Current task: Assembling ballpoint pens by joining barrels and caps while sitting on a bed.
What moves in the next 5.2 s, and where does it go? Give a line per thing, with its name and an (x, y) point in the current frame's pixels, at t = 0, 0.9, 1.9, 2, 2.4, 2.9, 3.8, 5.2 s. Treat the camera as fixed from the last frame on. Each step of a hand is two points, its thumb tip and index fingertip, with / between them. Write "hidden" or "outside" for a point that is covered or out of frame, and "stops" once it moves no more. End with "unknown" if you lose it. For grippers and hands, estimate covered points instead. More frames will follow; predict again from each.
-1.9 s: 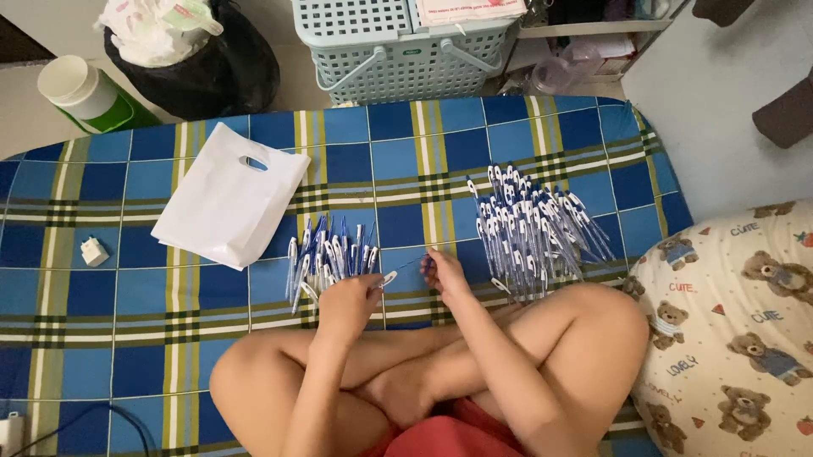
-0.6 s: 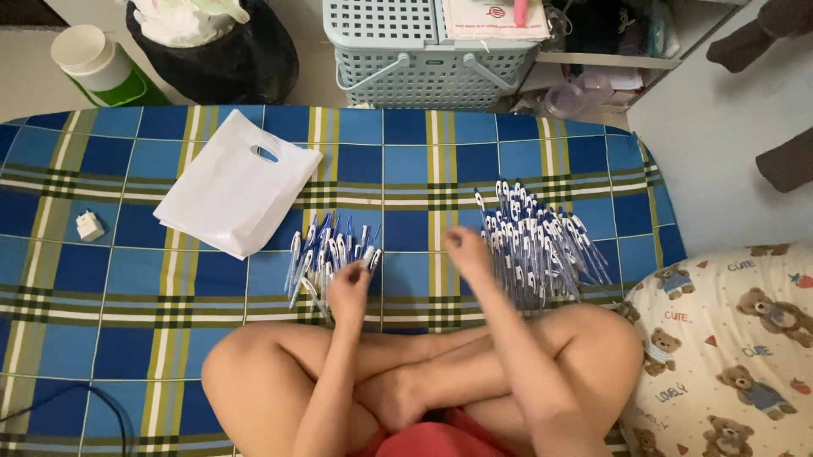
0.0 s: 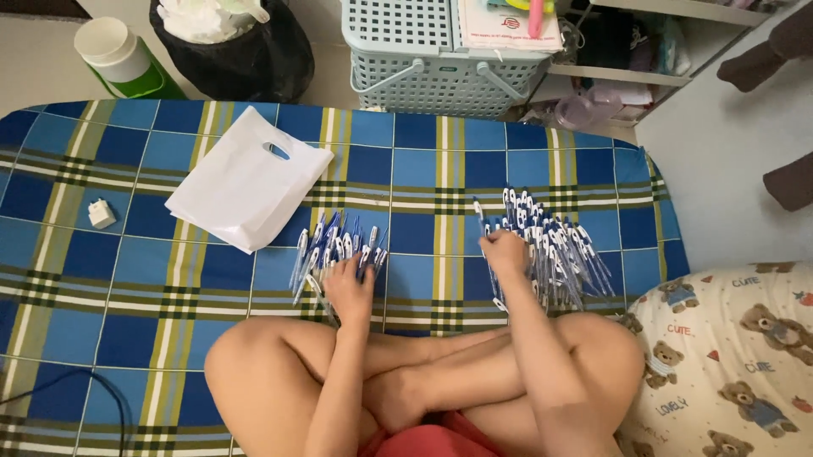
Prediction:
blue and white ballpoint pen: (483, 221) (410, 286) (405, 283) (404, 280) (397, 287) (405, 285) (405, 276) (416, 272)
left hand: (368, 264)/(360, 254) (413, 286)/(419, 281) (404, 284)/(415, 275) (400, 284)/(412, 272) (401, 289)/(405, 285) (410, 296)/(413, 296) (413, 280)/(412, 279) (411, 282)/(406, 267)
right hand: (479, 243)/(485, 244) (414, 264)/(414, 268) (459, 241)/(454, 247) (434, 253)/(432, 258) (433, 257)/(424, 265) (423, 259)/(418, 265) (414, 265)/(416, 267) (431, 258)/(433, 254)

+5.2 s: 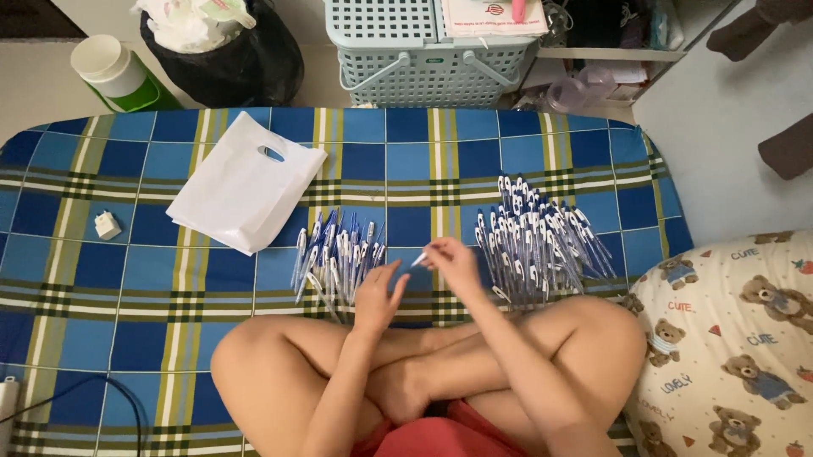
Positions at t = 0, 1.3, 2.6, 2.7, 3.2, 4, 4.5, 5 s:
blue and white ballpoint pen: (413, 265) (401, 253) (398, 272) (399, 272) (358, 258) (358, 258) hidden hidden
blue and white ballpoint pen: hidden hidden hidden (483, 245) (483, 245) (468, 244) (405, 273) (402, 274)
left hand: (408, 275)/(402, 261) (393, 256)/(405, 258) (406, 278)/(409, 281) (405, 277)/(409, 279) (358, 266)/(358, 264) (365, 263)/(357, 249) (406, 273)/(406, 270) (401, 278)/(402, 271)
right hand: (426, 250)/(428, 246) (415, 257)/(409, 258) (409, 266)/(414, 258) (402, 270)/(407, 264) (472, 253)/(479, 248) (465, 258)/(475, 262) (408, 286)/(406, 282) (412, 257)/(413, 258)

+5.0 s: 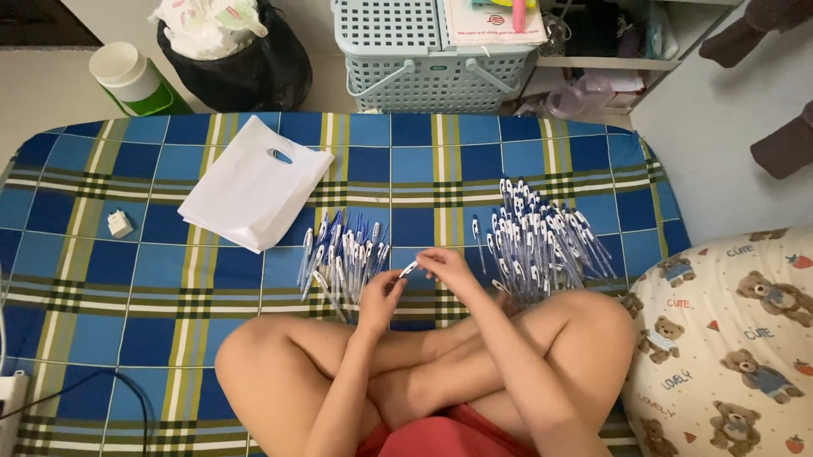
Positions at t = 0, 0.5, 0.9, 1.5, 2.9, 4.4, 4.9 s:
blue and white ballpoint pen: (405, 272) (403, 271) (399, 269) (396, 263) (382, 268) (341, 248) (346, 245)
blue and white ballpoint pen: hidden hidden hidden hidden hidden (486, 243) (437, 242)
left hand: (404, 276)/(405, 270) (402, 277)/(403, 267) (395, 274)/(398, 265) (392, 265)/(395, 265) (378, 275)/(383, 266) (345, 258)/(341, 250) (365, 250)/(355, 241)
right hand: (415, 256)/(416, 258) (433, 240)/(426, 242) (409, 258)/(407, 259) (410, 257)/(407, 260) (435, 242)/(429, 245) (474, 248)/(485, 250) (436, 256)/(440, 255)

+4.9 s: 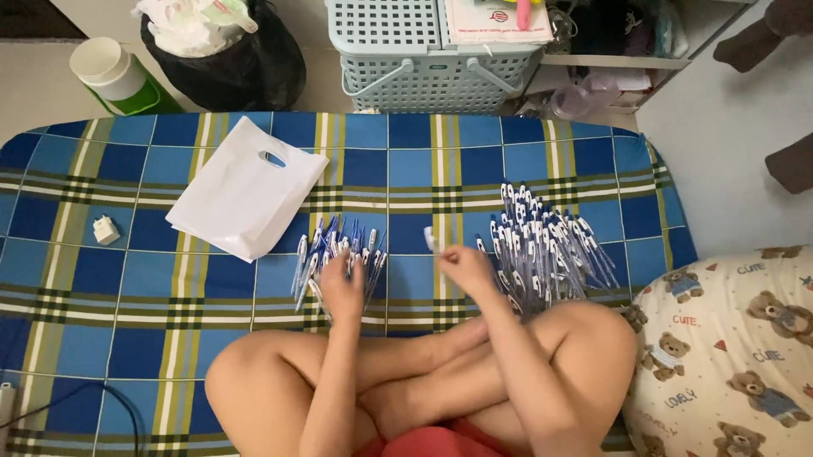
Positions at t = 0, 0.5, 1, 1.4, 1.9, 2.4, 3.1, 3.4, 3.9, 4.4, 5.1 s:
blue and white ballpoint pen: (434, 249) (401, 276) (401, 278) (402, 282) (398, 278) (395, 280) (386, 277) (393, 261) (403, 258) (398, 271) (334, 256)
left hand: (360, 258)/(350, 248) (408, 281)/(407, 277) (403, 280)/(408, 268) (405, 285)/(412, 273) (394, 286)/(409, 266) (394, 287)/(405, 268) (387, 283)/(391, 275) (389, 262)/(394, 262) (395, 259)/(401, 257) (405, 277)/(409, 273) (338, 267)/(331, 261)
right hand: (434, 264)/(438, 262) (410, 258)/(409, 257) (416, 252)/(413, 256) (459, 232)/(457, 237) (455, 234)/(456, 237) (424, 251)/(421, 256) (429, 249)/(425, 255) (416, 260)/(413, 266) (417, 255)/(411, 257) (407, 261)/(407, 262) (480, 252)/(490, 249)

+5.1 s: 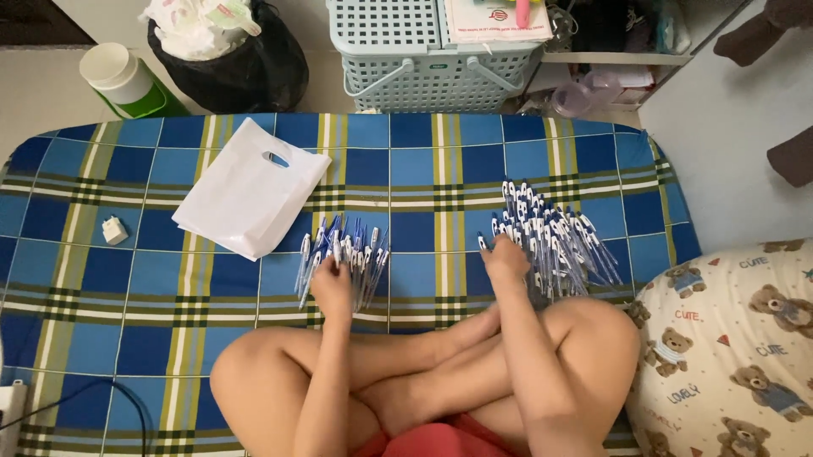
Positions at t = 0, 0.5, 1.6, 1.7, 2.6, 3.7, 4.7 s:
blue and white ballpoint pen: (497, 235) (449, 245) (406, 273) (405, 274) (404, 260) (406, 278) (333, 253)
left hand: (341, 264)/(334, 258) (356, 255)/(344, 243) (406, 278)/(412, 269) (404, 277)/(414, 273) (395, 264)/(399, 268) (404, 288)/(408, 285) (338, 257)/(328, 253)
right hand: (482, 249)/(492, 246) (443, 244)/(452, 230) (422, 251)/(413, 252) (421, 253)/(411, 255) (419, 250)/(411, 254) (422, 254)/(417, 254) (480, 250)/(486, 247)

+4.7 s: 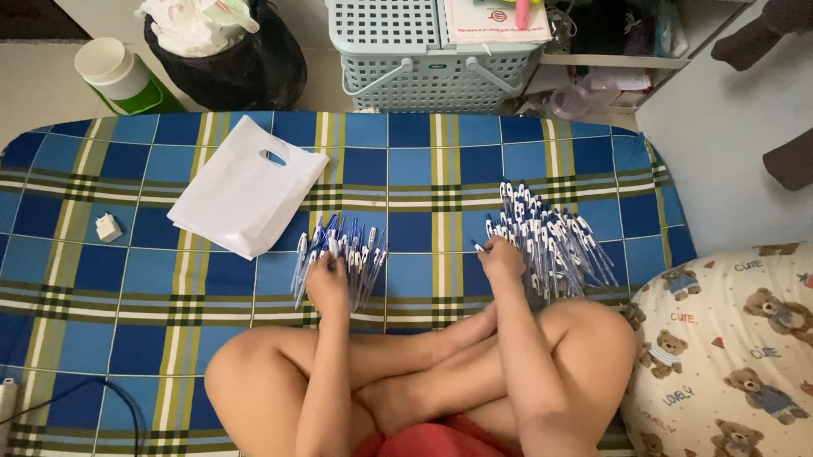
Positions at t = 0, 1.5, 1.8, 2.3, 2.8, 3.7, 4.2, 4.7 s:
blue and white ballpoint pen: (483, 251) (404, 273) (402, 275) (398, 261) (394, 271) (380, 279) (369, 276) (403, 278)
left hand: (338, 257)/(328, 252) (400, 276)/(411, 271) (404, 276)/(410, 273) (387, 267)/(391, 273) (390, 277)/(392, 273) (379, 286)/(382, 277) (372, 284)/(367, 274) (397, 290)/(401, 286)
right hand: (480, 251)/(485, 248) (419, 250)/(406, 254) (436, 241)/(432, 246) (412, 252)/(409, 256) (421, 247)/(417, 253) (429, 243)/(425, 249) (428, 245)/(424, 252) (424, 248)/(420, 254)

